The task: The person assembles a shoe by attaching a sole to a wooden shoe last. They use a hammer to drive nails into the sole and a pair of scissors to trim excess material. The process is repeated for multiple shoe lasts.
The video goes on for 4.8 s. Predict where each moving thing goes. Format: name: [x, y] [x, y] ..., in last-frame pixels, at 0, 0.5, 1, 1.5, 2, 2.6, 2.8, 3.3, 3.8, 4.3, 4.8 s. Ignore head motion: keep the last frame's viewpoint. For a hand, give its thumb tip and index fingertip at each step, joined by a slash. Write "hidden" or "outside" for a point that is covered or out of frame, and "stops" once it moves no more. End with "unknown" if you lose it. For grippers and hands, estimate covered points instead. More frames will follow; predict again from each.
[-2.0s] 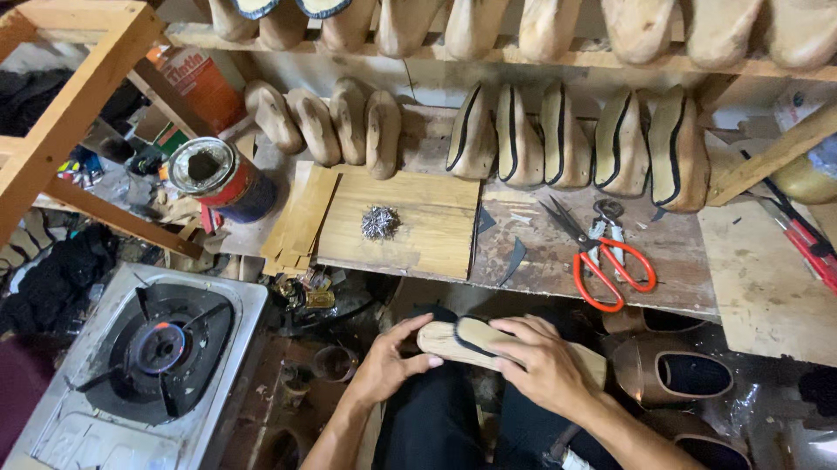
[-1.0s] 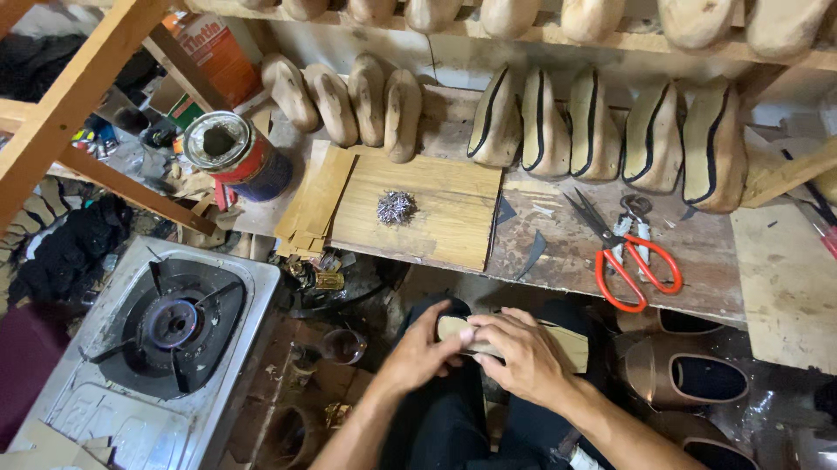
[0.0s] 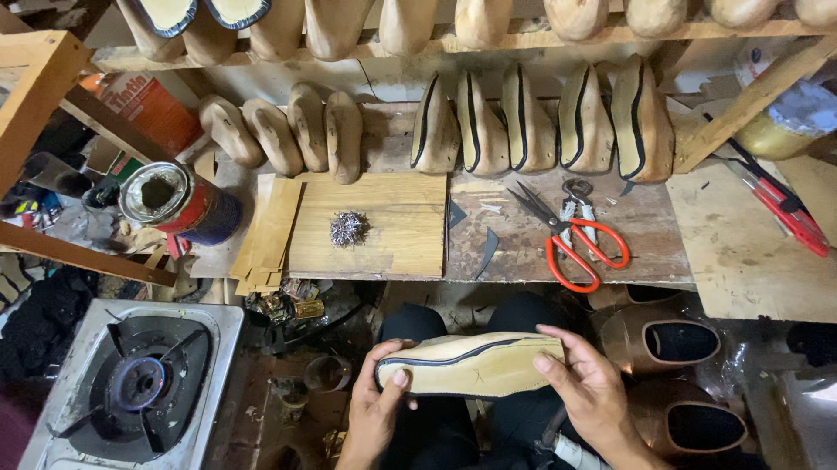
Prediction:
wooden shoe last: [464, 350] [478, 338] [478, 336] [479, 333] [478, 331] [484, 328] [483, 329] [483, 333] [486, 335] [488, 335] [505, 329]
tan insole with black edging: [471, 371] [482, 346] [480, 337] [483, 333] [482, 331] [487, 329] [486, 331] [486, 332] [488, 334] [493, 331] [512, 324]
left hand: [404, 373]/[401, 346] [426, 342]/[422, 325] [435, 327]/[430, 314] [438, 322]/[432, 311] [438, 318]/[433, 308] [438, 318]/[434, 309] [437, 317]/[434, 309] [438, 314]/[435, 307] [434, 317]/[430, 306] [435, 321]/[428, 307] [434, 327]/[428, 310]
right hand: [541, 361]/[537, 331] [549, 332]/[549, 301] [379, 238]/[377, 227] [367, 214]/[367, 217] [363, 227]/[363, 221] [370, 208]/[364, 201] [373, 221]/[368, 210] [421, 295]/[419, 297] [412, 313]/[418, 309] [408, 317]/[418, 314] [408, 319]/[420, 315]

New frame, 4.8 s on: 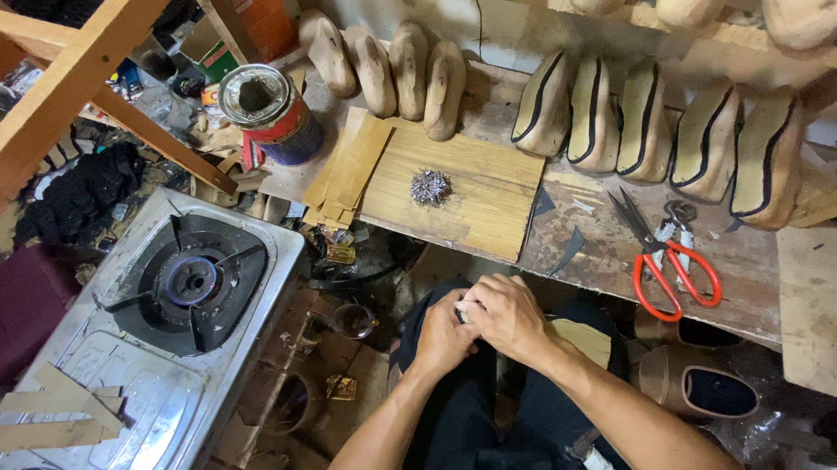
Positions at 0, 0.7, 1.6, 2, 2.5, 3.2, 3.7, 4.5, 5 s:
wooden shoe last: [556, 343] [521, 336] [519, 332] [516, 332] [529, 343] [546, 364] [528, 392] [496, 367] [501, 373]
tan insole with black edging: [565, 341] [525, 335] [521, 333] [519, 333] [530, 343] [561, 383] [529, 406] [496, 367] [501, 373]
hammer with white wrapped handle: [591, 456] [591, 456] [563, 353] [563, 357] [573, 426] outside stops
left hand: [482, 320]/[479, 301] [489, 314]/[478, 297] [490, 309]/[480, 301] [490, 312]/[482, 304] [483, 318]/[475, 304] [509, 414]/[506, 362] [531, 391]/[534, 360] [485, 330]/[493, 323] [495, 330]/[502, 323]
right hand: [462, 305]/[474, 305] [507, 313]/[507, 294] [546, 379]/[549, 330] [544, 381]/[546, 331] [578, 437]/[585, 395] [577, 386]/[585, 346] [535, 407]/[548, 358] [439, 188]/[439, 183] [496, 210]/[495, 211]

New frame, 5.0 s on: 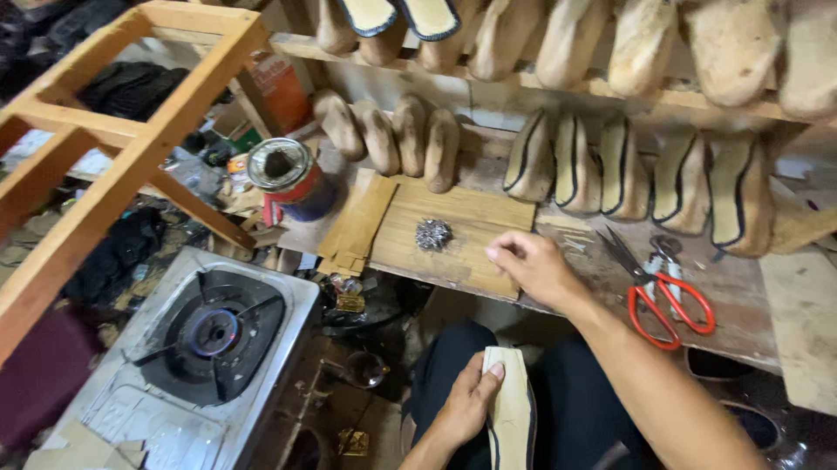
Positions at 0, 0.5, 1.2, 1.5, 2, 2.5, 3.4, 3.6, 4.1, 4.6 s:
wooden shoe last: [510, 411] [540, 445] [537, 445] [537, 446] [537, 448] [539, 446] [510, 444] [504, 439] [501, 399] [505, 416]
tan insole with black edging: [510, 411] [542, 446] [538, 446] [539, 447] [538, 448] [540, 447] [524, 381] [510, 373] [505, 318] [502, 337]
hammer with white wrapped handle: outside outside outside outside [619, 461] [603, 440] outside outside hidden hidden
red-handled scissors: [653, 287] [653, 287] [653, 287] [653, 287] [653, 287] [653, 287] [646, 291] [640, 292] [571, 421] [564, 431]
left hand: [501, 367]/[507, 361] [564, 391]/[558, 371] [556, 400]/[559, 394] [553, 403]/[553, 402] [553, 405]/[554, 398] [566, 421]/[553, 376] [525, 412]/[528, 405] [512, 392]/[517, 377] [481, 328]/[494, 324] [478, 348]/[494, 345]
right hand: [491, 252]/[491, 254] [585, 396]/[583, 401] [559, 392]/[566, 395] outside outside/[600, 451] outside/[606, 442] [648, 332]/[660, 294] [649, 326]/[654, 285] [554, 447]/[577, 435] [554, 448]/[564, 415]

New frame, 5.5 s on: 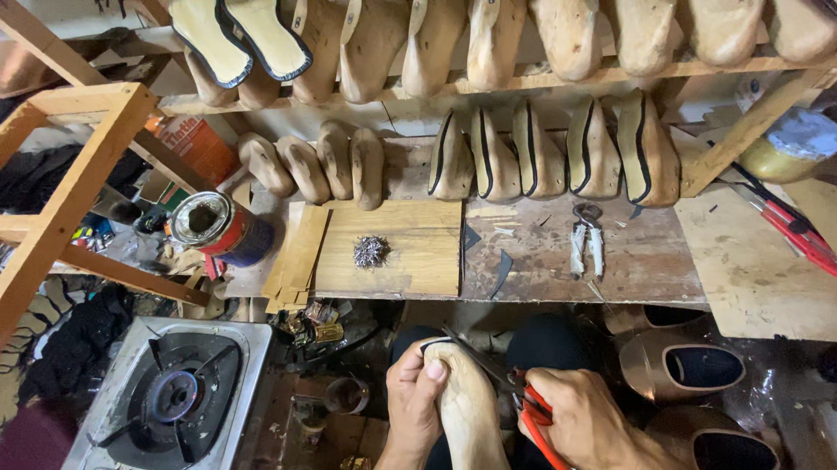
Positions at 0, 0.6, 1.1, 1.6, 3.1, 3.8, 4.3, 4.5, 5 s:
wooden shoe last: [468, 411] [485, 417] [355, 345] [355, 375] [437, 352] [433, 408] [450, 441] [449, 448] [446, 431]
tan insole with black edging: [442, 342] hidden hidden [372, 327] [417, 362] [416, 340] [428, 351] [433, 355] [445, 365]
red-handled scissors: [523, 396] [525, 338] [526, 369] [528, 394] [564, 341] [560, 383] [535, 403] [546, 409] [581, 270]
left hand: [438, 363]/[450, 351] [476, 356]/[485, 330] [447, 361]/[437, 332] [458, 394]/[452, 366] [477, 428]/[475, 379] [433, 370]/[431, 348] [481, 418]/[479, 392] [481, 430]/[482, 407] [469, 396]/[470, 381]
right hand: [522, 412]/[536, 396] [509, 361]/[513, 364] [505, 385]/[519, 375] [521, 412]/[528, 380] [544, 360]/[531, 341] [543, 399]/[567, 387] [542, 421]/[536, 385] [567, 431]/[561, 396] [576, 287]/[597, 273]

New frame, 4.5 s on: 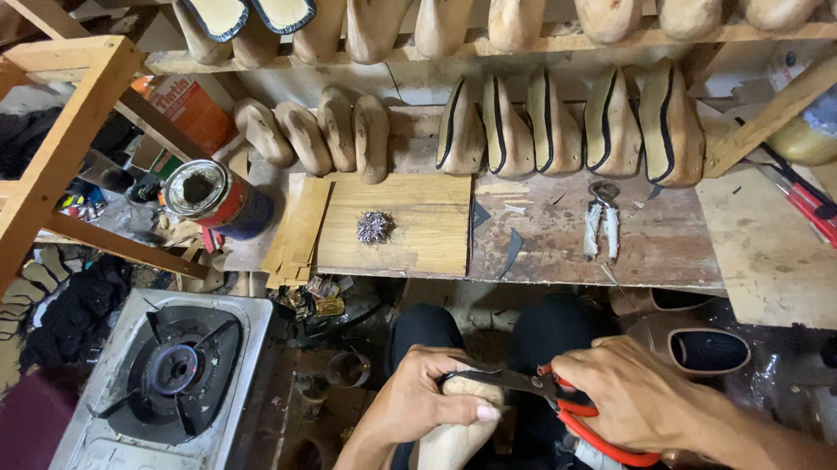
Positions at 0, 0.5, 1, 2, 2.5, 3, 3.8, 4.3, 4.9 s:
wooden shoe last: [455, 431] [451, 415] [468, 349] [407, 119] [418, 130] [416, 126] stops
tan insole with black edging: [445, 339] [457, 348] [430, 249] [388, 102] [402, 121] [398, 129] [399, 118] stops
red-handled scissors: [556, 394] [595, 252] [611, 230] stops
wooden shoe last: [371, 138] [371, 138] [371, 138] [371, 138] [371, 138] [371, 138] [358, 138] [357, 193] [487, 385]
left hand: [488, 413]/[488, 389] [475, 378]/[476, 363] [453, 285]/[453, 276] [425, 178]/[380, 128] [405, 169]/[405, 147] [444, 176]/[441, 167] [349, 163]/[332, 133] [320, 241]/[316, 219] [447, 359]/[438, 338]
right hand: [573, 414]/[568, 380] [587, 269]/[609, 255] [497, 422]/[497, 309] [503, 254]/[515, 226] [509, 255]/[517, 229] [511, 252]/[518, 231] [512, 256]/[519, 233] [510, 255]/[521, 227] [550, 223]/[554, 216]

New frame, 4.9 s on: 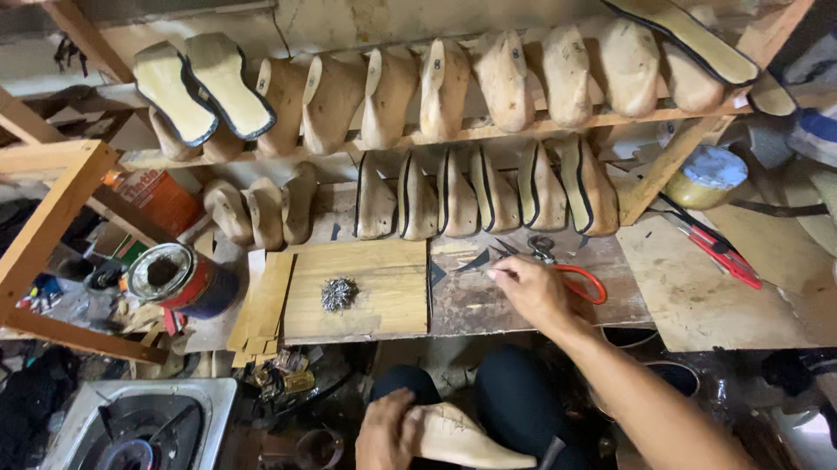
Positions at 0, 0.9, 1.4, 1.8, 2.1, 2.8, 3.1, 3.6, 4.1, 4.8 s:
wooden shoe last: [460, 439] [469, 386] [470, 382] [471, 383] [442, 384] [453, 380] [456, 382] [463, 389] [461, 399] [450, 389]
tan insole with black edging: [230, 86] [230, 86] [241, 62] [394, 267] [478, 379] [460, 377] [462, 378] [468, 387] [462, 407] [453, 387]
left hand: [419, 417]/[409, 396] [443, 415]/[438, 372] [447, 413]/[440, 367] [447, 411]/[442, 367] [428, 408]/[425, 361] [420, 407]/[404, 359] [423, 409]/[405, 361] [420, 385]/[420, 376] [398, 419]/[399, 400] [415, 389]/[412, 378]
right hand: [497, 273]/[500, 266] [495, 214]/[486, 179] [313, 117]/[291, 74] [511, 300]/[496, 275] [482, 403]/[468, 377] [432, 398]/[426, 376] [432, 400]/[426, 378] [439, 410]/[436, 378] [531, 392]/[523, 377] [467, 409]/[467, 382]

